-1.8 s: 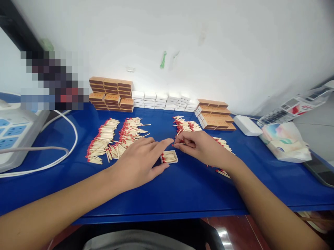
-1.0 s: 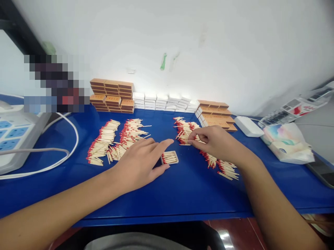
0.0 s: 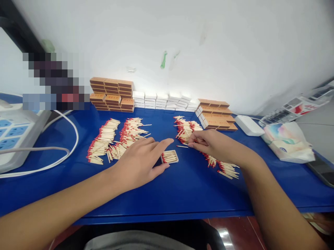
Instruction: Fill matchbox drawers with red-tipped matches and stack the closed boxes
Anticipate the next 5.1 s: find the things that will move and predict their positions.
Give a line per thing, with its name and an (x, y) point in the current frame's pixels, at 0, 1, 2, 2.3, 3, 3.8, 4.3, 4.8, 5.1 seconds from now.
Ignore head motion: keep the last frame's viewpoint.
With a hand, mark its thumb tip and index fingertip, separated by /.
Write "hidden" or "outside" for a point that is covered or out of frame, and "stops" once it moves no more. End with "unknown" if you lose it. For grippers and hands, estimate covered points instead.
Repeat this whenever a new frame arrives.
red-tipped match: (183, 147) (181, 146) (174, 148) (170, 151) hidden hidden hidden hidden hidden
red-tipped match: hidden hidden hidden hidden hidden (185, 146) (185, 146) (169, 153) (169, 152)
right hand: (189, 144)/(193, 149) (184, 145)/(188, 150) (178, 149)/(178, 151) (177, 150)/(173, 151) (190, 144)/(192, 148) (186, 145)/(188, 149) (186, 145)/(190, 149) (172, 154)/(172, 155) (174, 154)/(176, 157)

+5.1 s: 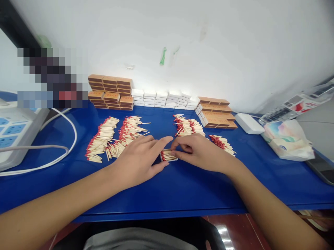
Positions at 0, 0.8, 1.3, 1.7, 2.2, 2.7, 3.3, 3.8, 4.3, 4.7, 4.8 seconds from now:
left hand: (166, 160)/(172, 140) (168, 161)/(165, 156) (167, 161)/(169, 149) (170, 161)/(167, 149) (169, 161)/(163, 153) stops
right hand: (173, 152)/(175, 155) (176, 156)/(176, 159) (170, 153)/(178, 156) (172, 149)/(180, 153) (171, 151)/(181, 154) (170, 155)/(180, 156) (169, 154)/(180, 156) (170, 154)/(181, 156) stops

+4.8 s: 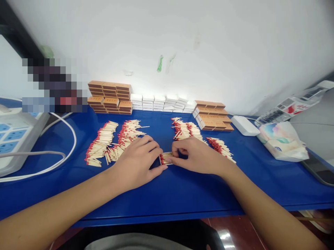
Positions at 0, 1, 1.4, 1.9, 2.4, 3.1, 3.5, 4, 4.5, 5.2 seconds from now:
white matchbox drawer: (168, 158) (168, 159) (167, 159) (168, 162) (167, 160) (162, 143) (155, 130) (158, 134) (160, 133) hidden
orange matchbox sleeve: (125, 104) (125, 104) (125, 104) (125, 104) (124, 105) (166, 102) (172, 123) (171, 125) (173, 126) (160, 148)
left hand: (166, 165)/(161, 156) (166, 164)/(161, 156) (166, 164)/(162, 156) (166, 168)/(162, 160) (164, 168)/(159, 158) (158, 148)/(155, 142) (153, 137)/(148, 130) (156, 141)/(152, 131) (158, 141)/(155, 128) (169, 166)/(162, 133)
right hand: (168, 159)/(180, 161) (168, 158)/(178, 160) (168, 158)/(179, 160) (164, 128)/(173, 135) (128, 104)/(134, 113) (167, 99)/(177, 109) (176, 120)/(182, 132) (174, 122)/(177, 130) (176, 121)/(177, 131) (161, 144)/(150, 151)

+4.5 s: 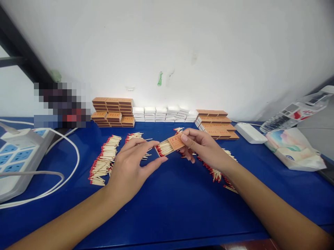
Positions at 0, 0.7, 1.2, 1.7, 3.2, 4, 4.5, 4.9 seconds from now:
orange matchbox sleeve: (177, 142) (166, 166) (202, 124) (242, 133) (234, 133) stops
left hand: (163, 157)/(159, 144) (175, 183)/(166, 148) (167, 164)/(166, 149) (168, 168)/(171, 156) stops
right hand: (180, 136)/(182, 145) (166, 162)/(155, 168) (202, 117)/(198, 115) (245, 129)/(242, 133) (233, 137)/(235, 133) (228, 137)/(232, 133) (237, 134)/(241, 125) (238, 130)/(242, 124)

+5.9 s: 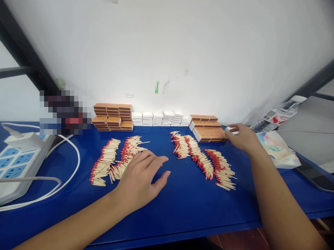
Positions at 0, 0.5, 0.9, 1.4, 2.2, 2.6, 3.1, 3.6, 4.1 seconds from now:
white matchbox drawer: (186, 117) (186, 114) (185, 111) (173, 174) stops
left hand: (166, 169)/(170, 160) (165, 165)/(166, 165) (162, 165)/(164, 162) (170, 178)/(168, 157) (171, 181)/(170, 171) (170, 180)/(169, 173) (170, 180)/(169, 172) (169, 178)/(167, 170) (169, 179)/(165, 171)
right hand: (226, 132)/(228, 128) (187, 115)/(185, 115) (184, 115)/(184, 118) (182, 162)/(182, 164) (190, 159)/(192, 160) (187, 162)/(189, 164) (186, 161)/(190, 164) (185, 161)/(188, 163) (181, 160)/(186, 164)

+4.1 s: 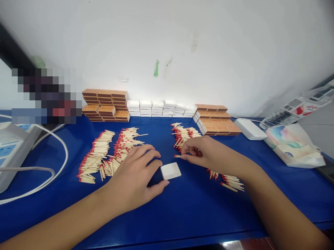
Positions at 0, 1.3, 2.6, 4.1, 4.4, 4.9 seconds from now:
red-tipped match: (178, 156) (172, 175) stops
red-tipped match: hidden (185, 153) (173, 163) (171, 173) stops
right hand: (181, 157)/(188, 161) (191, 153)/(193, 157) (179, 162)/(184, 166) (188, 154)/(192, 158) (189, 158)/(194, 161) (184, 157)/(191, 161)

